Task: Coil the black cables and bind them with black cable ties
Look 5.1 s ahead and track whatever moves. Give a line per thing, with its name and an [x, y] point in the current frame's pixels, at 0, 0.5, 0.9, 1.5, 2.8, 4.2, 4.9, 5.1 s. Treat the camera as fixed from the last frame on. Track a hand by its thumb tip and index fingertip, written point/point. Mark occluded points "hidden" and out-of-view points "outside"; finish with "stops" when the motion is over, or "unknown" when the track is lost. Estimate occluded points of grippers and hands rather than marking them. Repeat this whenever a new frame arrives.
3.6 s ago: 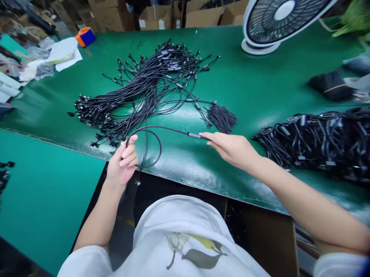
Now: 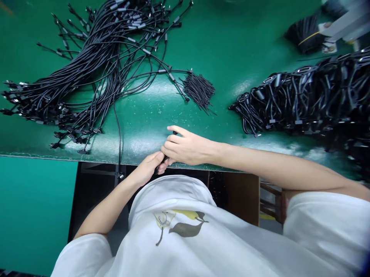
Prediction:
black cable: [166, 157] [167, 159] [165, 159] [172, 161] [166, 136] [161, 164] [146, 147] [155, 154]
black cable tie: hidden hidden hidden hidden [208, 113] hidden [154, 144] [162, 148]
left hand: [167, 151]/[168, 163] [160, 164]/[158, 157] [157, 155]/[159, 152] [173, 166]/[174, 170] [161, 144]/[162, 150] [171, 161]/[169, 162] [150, 145]/[156, 139] [160, 159]/[170, 156]
right hand: [168, 156]/[167, 151] [170, 158]/[178, 150] [171, 151]/[177, 149] [173, 161]/[178, 156] [211, 113]/[212, 116] [167, 163]/[172, 160] [158, 139]/[160, 146] [161, 144]/[164, 149]

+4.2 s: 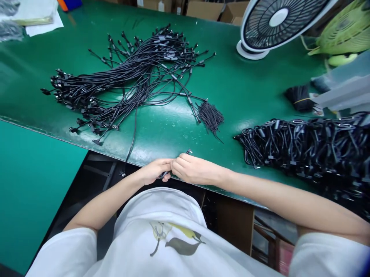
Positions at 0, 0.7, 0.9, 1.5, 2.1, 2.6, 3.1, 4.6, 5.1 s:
black cable: [173, 166] [169, 147] [175, 155] [173, 158] [171, 143] [174, 145] [208, 136] [252, 159] [252, 159]
black cable: [135, 127] [135, 127] [135, 127] [135, 127] [135, 127] [135, 127] [135, 127] [80, 50] [159, 146]
black cable tie: hidden [167, 149] [174, 154] [174, 155] hidden hidden hidden hidden hidden
left hand: [179, 168]/[176, 170] [164, 149]/[170, 145] [171, 163]/[179, 163] [176, 168]/[175, 172] [174, 158]/[177, 145] [167, 141]/[168, 130] [155, 145]/[150, 134] unknown
right hand: [175, 169]/[179, 168] [172, 145]/[171, 153] [174, 151]/[175, 156] [177, 151]/[175, 156] [173, 149]/[171, 140] [178, 153]/[175, 144] [216, 146]/[215, 139] outside [164, 135]/[170, 133]

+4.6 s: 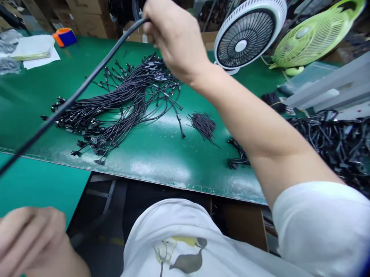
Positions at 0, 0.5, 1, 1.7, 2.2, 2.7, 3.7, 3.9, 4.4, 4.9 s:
black cable: [238, 162] [238, 162] [238, 162] [238, 162] [238, 162] [238, 162] [238, 162] [238, 162] [280, 158] outside
black cable: [87, 83] [162, 159] [138, 144] [155, 159] [164, 169] [170, 172] [174, 177] [165, 168] [162, 164] [162, 164]
right hand: [152, 15]/[147, 24] [170, 149]/[174, 146] [202, 138]/[192, 133] [175, 144]/[171, 155] [175, 150]/[165, 155] [169, 152]/[167, 159] [195, 157]/[186, 159] [242, 158]/[235, 152] [267, 166]/[254, 161] [332, 130]/[357, 118]

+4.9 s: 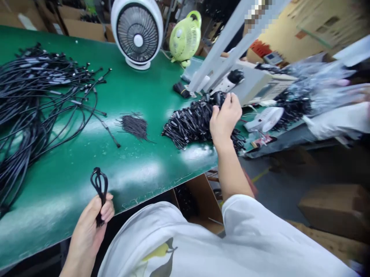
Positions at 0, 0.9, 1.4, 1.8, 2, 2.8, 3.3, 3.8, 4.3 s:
black cable: [101, 192] [116, 182] [113, 177] [114, 189] [118, 187] [91, 164] [101, 176] [98, 202] [101, 195]
black cable tie: [151, 142] [146, 160] hidden hidden hidden [96, 168] [106, 179] [100, 199] [105, 194]
left hand: [104, 195]/[111, 196] [115, 186]/[122, 177] [114, 181]/[118, 174] [115, 185]/[118, 194] [119, 187]/[120, 192] [90, 175]/[94, 158] [98, 192]/[111, 189] [89, 187]/[109, 183] [112, 194]/[100, 182]
right hand: [208, 109]/[215, 98] [145, 159]/[146, 161] [118, 190]/[114, 191] [117, 194]/[119, 190] [123, 191]/[123, 188] [90, 172]/[102, 176] [103, 183]/[110, 189] [103, 197]/[113, 201] [107, 190]/[112, 196]

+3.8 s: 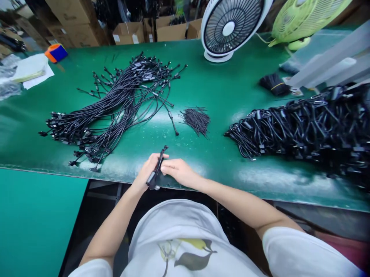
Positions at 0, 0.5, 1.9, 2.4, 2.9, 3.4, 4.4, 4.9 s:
black cable: [157, 168] [160, 164] [172, 170] [170, 172] [277, 114] outside hidden hidden
black cable: hidden hidden hidden hidden hidden hidden [83, 150] [54, 120]
left hand: [156, 154]/[165, 159] [169, 167]/[160, 155] [174, 171]/[168, 178] [168, 155]/[176, 174] unknown
right hand: [162, 166]/[167, 173] [164, 163]/[166, 169] [174, 173]/[172, 173] [176, 172]/[178, 171] [284, 126]/[278, 118] outside [114, 118]/[118, 120] [119, 94]/[124, 94]

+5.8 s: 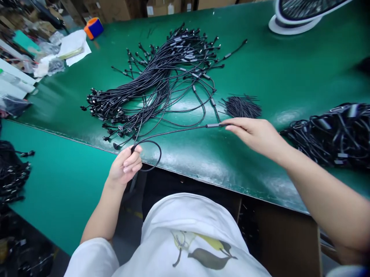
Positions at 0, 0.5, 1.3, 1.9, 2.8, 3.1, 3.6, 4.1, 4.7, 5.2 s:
black cable: [155, 138] [177, 148] [188, 159] [210, 164] [188, 146] [191, 145] [222, 155] [220, 153] [231, 159] [221, 163]
left hand: [132, 146]/[137, 150] [176, 154]/[180, 157] [195, 169]/[190, 166] [214, 169]/[212, 174] [189, 146]/[191, 150] [199, 147]/[197, 150] [223, 157]/[218, 168] [220, 157]/[219, 166] [231, 162]/[226, 170] [225, 162]/[221, 170]
right hand: [226, 128]/[219, 126] [179, 160]/[183, 163] [194, 140]/[191, 143] [214, 127]/[201, 141] [191, 167]/[182, 161] [196, 164]/[191, 155] [246, 122]/[216, 141] [237, 119]/[219, 134] [246, 116]/[224, 135] [247, 118]/[230, 128]

